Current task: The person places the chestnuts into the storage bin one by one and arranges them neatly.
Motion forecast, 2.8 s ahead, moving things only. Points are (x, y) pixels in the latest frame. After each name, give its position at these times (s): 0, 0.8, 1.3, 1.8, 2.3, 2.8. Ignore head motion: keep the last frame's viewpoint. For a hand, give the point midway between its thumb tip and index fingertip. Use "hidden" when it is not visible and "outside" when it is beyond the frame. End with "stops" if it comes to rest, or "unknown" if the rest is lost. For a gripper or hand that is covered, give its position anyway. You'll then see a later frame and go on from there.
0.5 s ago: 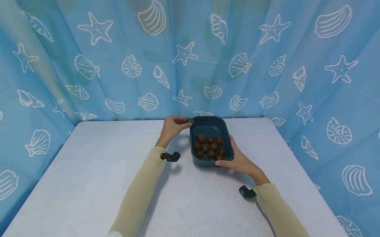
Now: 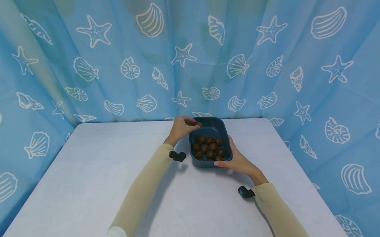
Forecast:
brown chestnut: (199, 124) (202, 133) (203, 133) (205, 134) stops
left hand: (200, 125) (208, 133) (208, 134) (209, 134) (209, 133) (195, 120)

